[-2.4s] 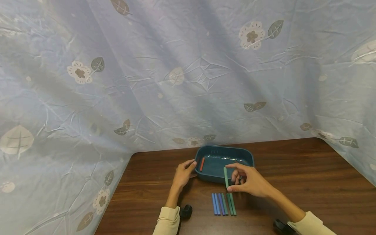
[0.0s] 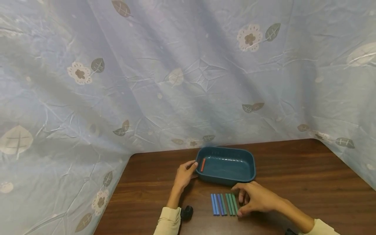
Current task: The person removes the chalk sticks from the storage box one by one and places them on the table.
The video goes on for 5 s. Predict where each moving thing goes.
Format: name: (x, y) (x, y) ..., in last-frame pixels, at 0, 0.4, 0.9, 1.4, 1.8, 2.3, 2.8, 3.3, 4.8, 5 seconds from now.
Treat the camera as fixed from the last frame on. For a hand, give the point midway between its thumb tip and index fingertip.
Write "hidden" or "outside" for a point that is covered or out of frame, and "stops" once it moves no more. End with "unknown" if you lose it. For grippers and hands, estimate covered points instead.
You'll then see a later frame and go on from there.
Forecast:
orange chalk stick: (203, 164) (203, 164) (203, 164) (203, 164) (203, 164) (203, 164) (203, 164) (205, 164) (207, 156) (208, 154)
right hand: (233, 200) (228, 184) (217, 161) (210, 155) (211, 154) (211, 156) (207, 160) (205, 163) (207, 156) (209, 155)

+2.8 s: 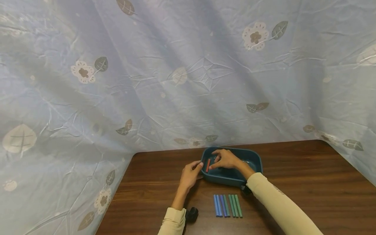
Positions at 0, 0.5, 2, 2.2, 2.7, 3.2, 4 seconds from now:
orange chalk stick: (208, 165) (208, 165) (211, 157) (212, 155) (214, 158) (220, 161) (234, 176)
right hand: (210, 160) (208, 164) (210, 156) (212, 155) (213, 157) (219, 160) (233, 174)

